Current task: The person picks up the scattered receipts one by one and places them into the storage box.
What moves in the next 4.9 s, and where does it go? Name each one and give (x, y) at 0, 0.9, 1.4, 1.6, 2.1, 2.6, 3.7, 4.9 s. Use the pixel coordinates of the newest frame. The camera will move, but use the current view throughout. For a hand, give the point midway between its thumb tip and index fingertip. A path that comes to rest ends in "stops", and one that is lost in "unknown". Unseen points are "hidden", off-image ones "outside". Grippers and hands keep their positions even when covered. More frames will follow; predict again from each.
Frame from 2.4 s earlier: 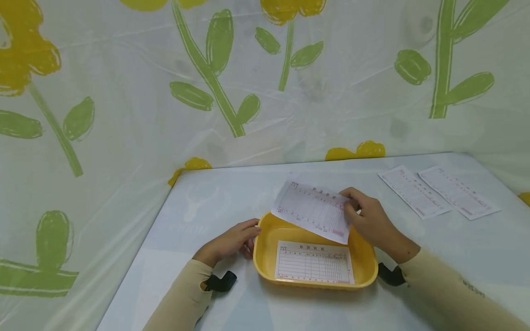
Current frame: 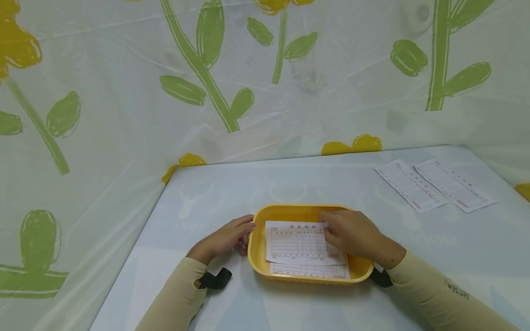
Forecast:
right hand: (322, 234) (321, 236) (321, 237) (321, 237) (321, 238) (317, 236) (318, 239) (333, 212)

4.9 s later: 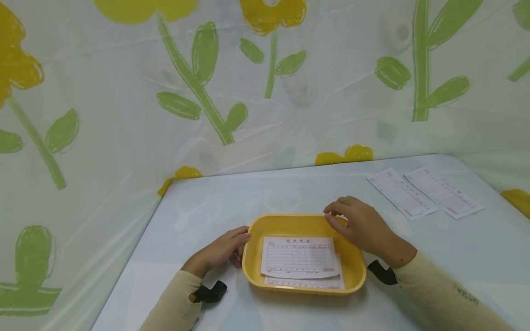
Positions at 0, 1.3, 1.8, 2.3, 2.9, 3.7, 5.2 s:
right hand: (325, 220) (356, 196) (367, 192) (374, 191) (387, 190) (401, 195) (409, 203)

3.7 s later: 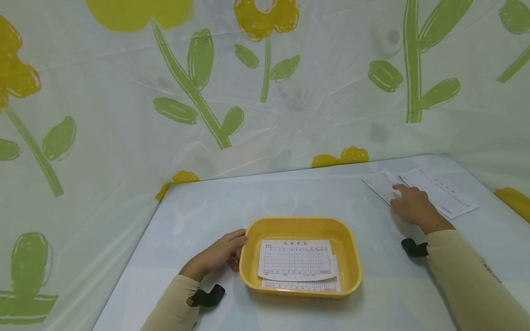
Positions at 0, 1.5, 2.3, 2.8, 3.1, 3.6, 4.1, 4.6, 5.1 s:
white paper receipt: (389, 187) (389, 187) (386, 190) (386, 190) (384, 192) (375, 194) (372, 198) (368, 198) (365, 198)
right hand: (396, 196) (405, 203) (400, 199) (401, 197) (403, 193) (398, 196) (395, 197) (393, 197) (391, 194)

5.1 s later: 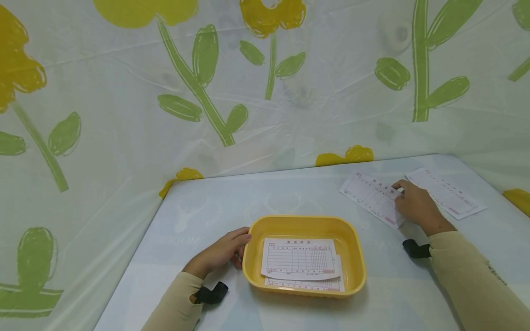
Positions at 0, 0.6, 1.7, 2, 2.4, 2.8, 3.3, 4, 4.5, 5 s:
white paper receipt: (374, 199) (370, 198) (361, 191) (359, 190) (355, 190) (345, 192) (331, 201) (318, 212) (306, 224) (297, 235)
right hand: (396, 194) (392, 192) (383, 185) (380, 184) (378, 182) (369, 183) (354, 190) (339, 201) (327, 214) (315, 223)

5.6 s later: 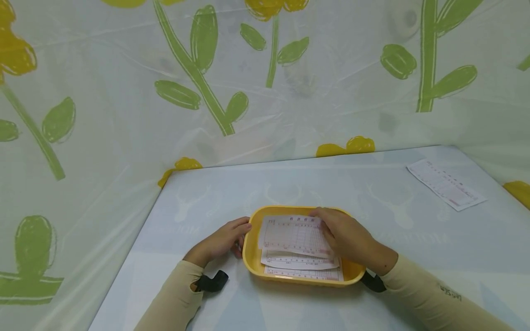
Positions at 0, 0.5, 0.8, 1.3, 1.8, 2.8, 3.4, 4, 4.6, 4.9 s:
right hand: (313, 221) (311, 226) (311, 228) (311, 233) (309, 235) (314, 245) stops

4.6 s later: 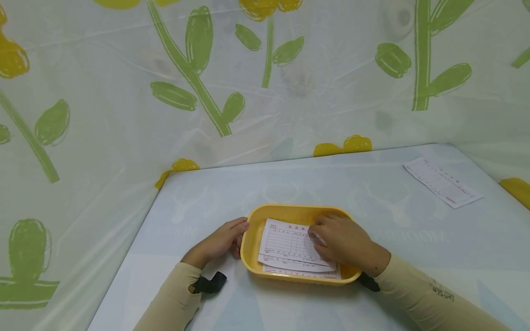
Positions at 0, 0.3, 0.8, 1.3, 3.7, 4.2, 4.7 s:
white paper receipt: (442, 182) (442, 182) (442, 182) (442, 182) (434, 180) (418, 178) (401, 176)
right hand: (312, 243) (311, 242) (318, 217) (351, 192) (456, 189) unknown

